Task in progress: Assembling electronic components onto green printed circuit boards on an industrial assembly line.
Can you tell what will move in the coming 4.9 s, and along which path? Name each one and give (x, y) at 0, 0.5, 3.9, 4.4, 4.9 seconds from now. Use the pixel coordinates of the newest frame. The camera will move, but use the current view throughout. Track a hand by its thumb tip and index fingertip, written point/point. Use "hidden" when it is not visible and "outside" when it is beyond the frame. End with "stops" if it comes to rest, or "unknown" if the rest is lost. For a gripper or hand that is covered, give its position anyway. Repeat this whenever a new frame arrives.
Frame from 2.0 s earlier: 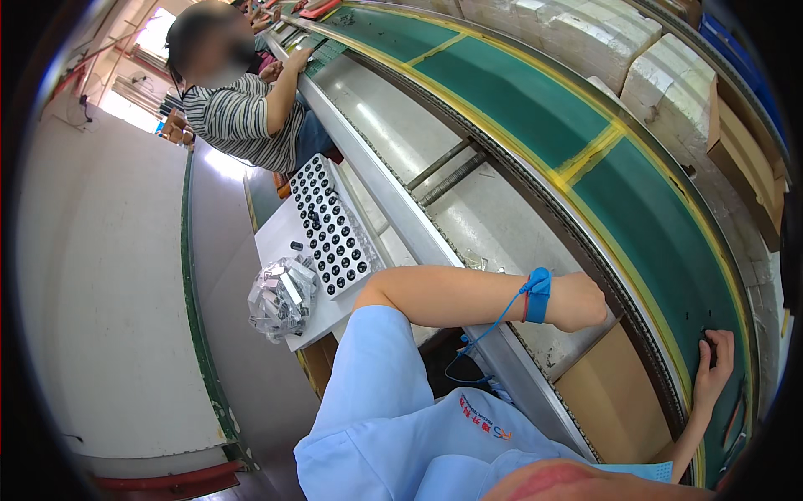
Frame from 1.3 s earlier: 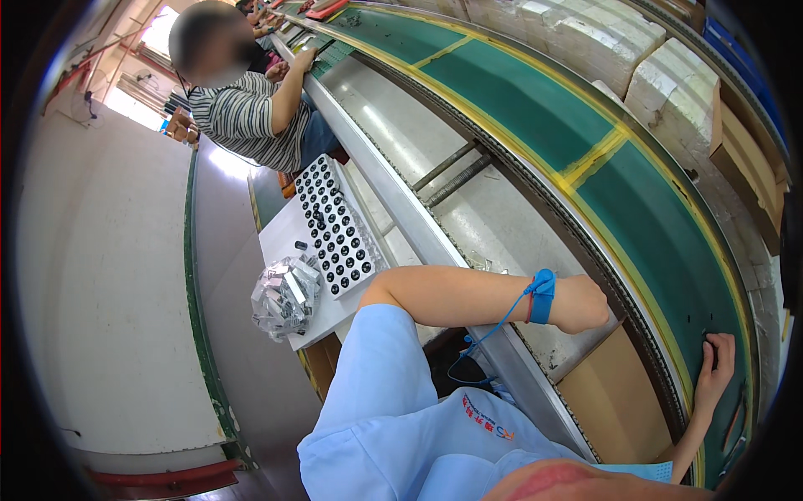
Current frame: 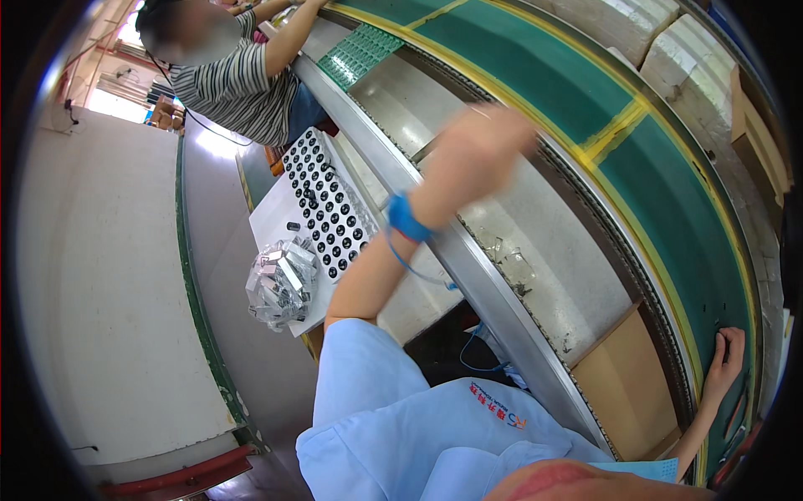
green circuit board panel: (359, 54) (365, 55) (577, 296) stops
left hand: (518, 144)/(533, 133) (332, 82)/(327, 63) (532, 361)/(533, 357) (535, 419)/(535, 415) (505, 267)/(511, 259)
right hand: (723, 338)/(725, 338) (728, 345)/(730, 342) (662, 368)/(672, 343) (553, 431)/(559, 422) (600, 356)/(604, 353)

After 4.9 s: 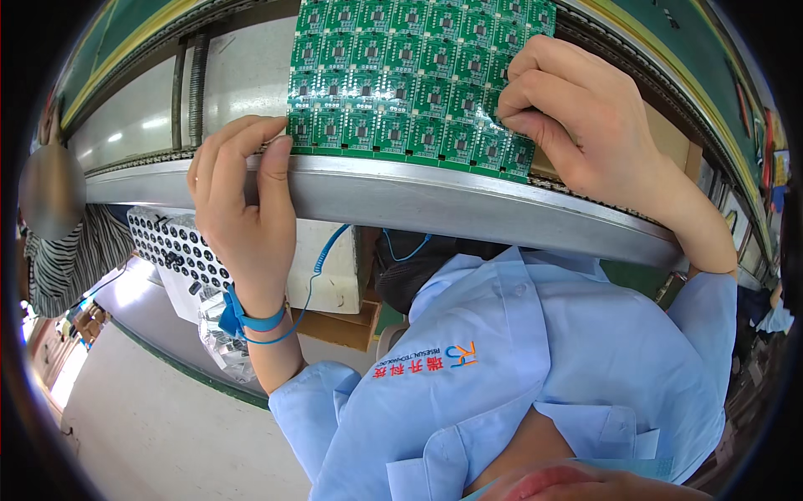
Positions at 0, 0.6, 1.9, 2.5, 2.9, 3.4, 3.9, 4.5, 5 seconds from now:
green circuit board panel: (418, 75) (432, 76) (566, 117) stops
bunch of black pin headers: hidden hidden (139, 21) outside outside outside outside stops
left hand: (286, 140)/(279, 127) (310, 131)/(299, 112) (121, 15)/(103, 38) unknown
right hand: (529, 119)/(530, 111) (543, 138)/(531, 125) (671, 34)/(673, 29) (665, 25)/(667, 13) (662, 24)/(663, 8) (647, 7)/outside (672, 0)/outside (663, 87)/(664, 76) (648, 88)/(653, 85)

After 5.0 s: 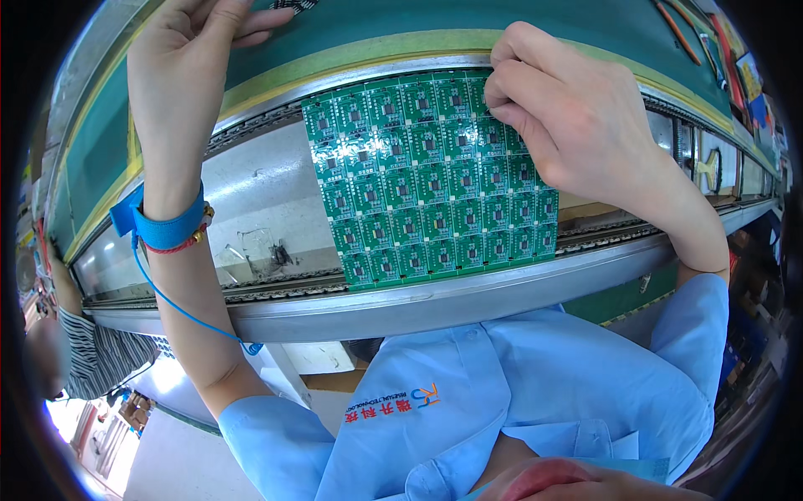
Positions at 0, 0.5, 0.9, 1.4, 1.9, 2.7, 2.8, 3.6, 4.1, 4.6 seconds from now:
left hand: outside (429, 60)/(427, 50) (431, 106)/(445, 97) (435, 114)/(452, 103) outside outside (343, 18)/(358, 7) (459, 153)/(466, 146) (454, 154)/(470, 148) (421, 72)/(432, 51)
right hand: (512, 105)/(512, 103) outside outside (585, 29)/(580, 12) (556, 100)/(541, 75) outside outside outside (594, 97)/(601, 89) (587, 114)/(594, 107)

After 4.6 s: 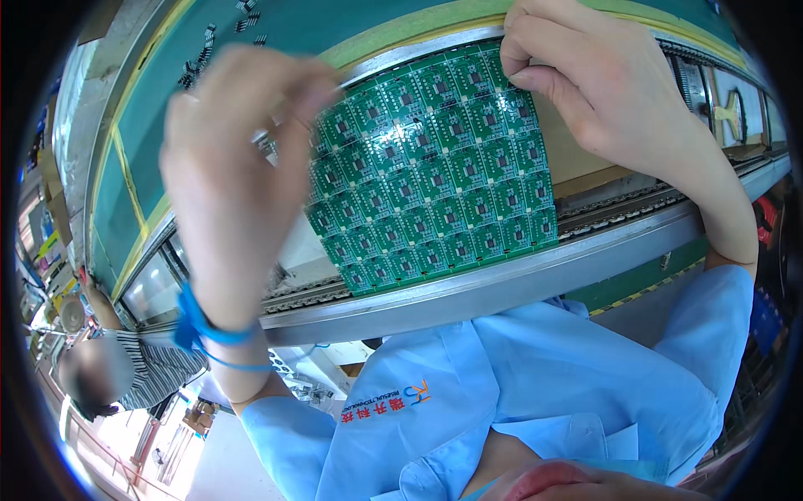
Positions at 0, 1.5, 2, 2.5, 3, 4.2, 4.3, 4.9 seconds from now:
small black pin header: hidden (236, 118) (377, 169) hidden hidden hidden hidden hidden
left hand: (318, 106)/(318, 82) (219, 129)/(225, 107) (357, 177)/(356, 173) (366, 180)/(359, 182) (177, 90)/(159, 97) (170, 91)/(169, 82) (168, 92)/(167, 83) (165, 89)/(163, 77)
right hand: (531, 82)/(537, 71) (497, 87)/(496, 74) outside outside (467, 137)/(467, 128) (417, 30)/(415, 17) (450, 58)/(445, 42) (532, 113)/(538, 115)

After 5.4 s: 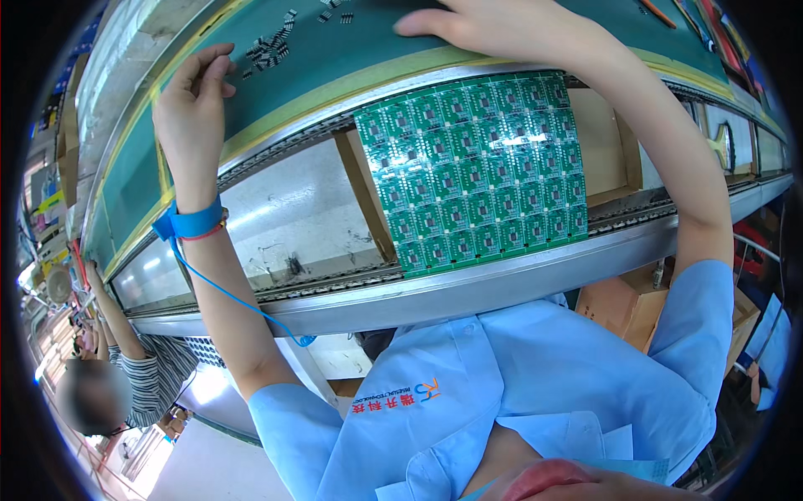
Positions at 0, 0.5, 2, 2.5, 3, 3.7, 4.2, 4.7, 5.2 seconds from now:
small black pin header: hidden hidden hidden hidden (308, 102) (321, 131) (416, 163) hidden hidden
left hand: (218, 64)/(223, 51) (398, 140)/(425, 123) (213, 53)/(213, 47) (204, 58)/(209, 47) (301, 103)/(301, 77) (315, 136)/(318, 116) (395, 164)/(394, 162) (407, 162)/(411, 159) (169, 136)/(164, 128)
right hand: (399, 24)/outside (380, 2)/outside (580, 130)/(584, 123) (574, 129)/(579, 126) (590, 128)/(595, 130) (582, 135)/(583, 130) (591, 136)/(599, 133) (590, 132)/(596, 127) (595, 145)/(599, 141)

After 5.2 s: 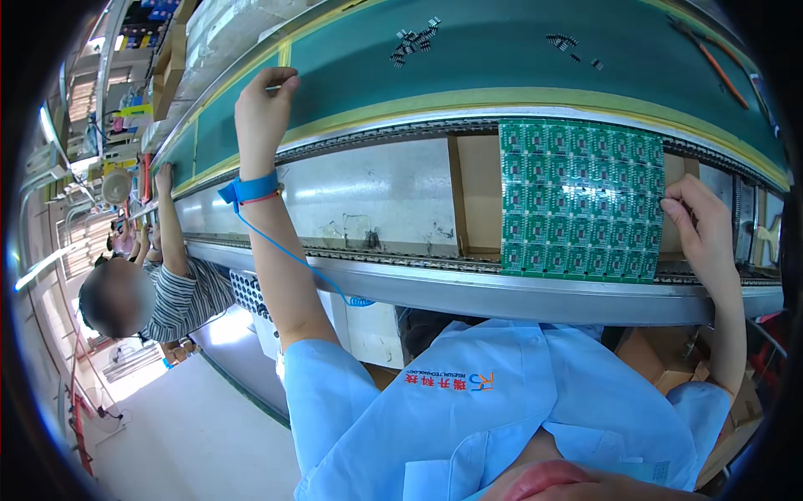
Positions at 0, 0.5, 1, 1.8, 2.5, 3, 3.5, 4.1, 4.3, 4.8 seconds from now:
small black pin header: hidden hidden hidden hidden hidden hidden hidden (456, 108) (470, 115) (509, 137)
left hand: (299, 78)/(295, 70) (429, 40)/(417, 31) (397, 24)/(399, 20) (377, 14)/(360, 21) (456, 150)/(454, 139) (472, 172)/(470, 162) (476, 169)/(478, 165) (459, 115)/(473, 101) (462, 119)/(473, 107) (514, 139)/(511, 131)
right hand: (670, 203)/(675, 200) (628, 166)/(634, 154) (552, 42)/(548, 36) (531, 32)/(545, 23) (608, 31)/(607, 25) (672, 115)/(672, 115) (659, 174)/(658, 170) (609, 212)/(613, 204) (612, 211)/(613, 204) (618, 72)/(614, 55)

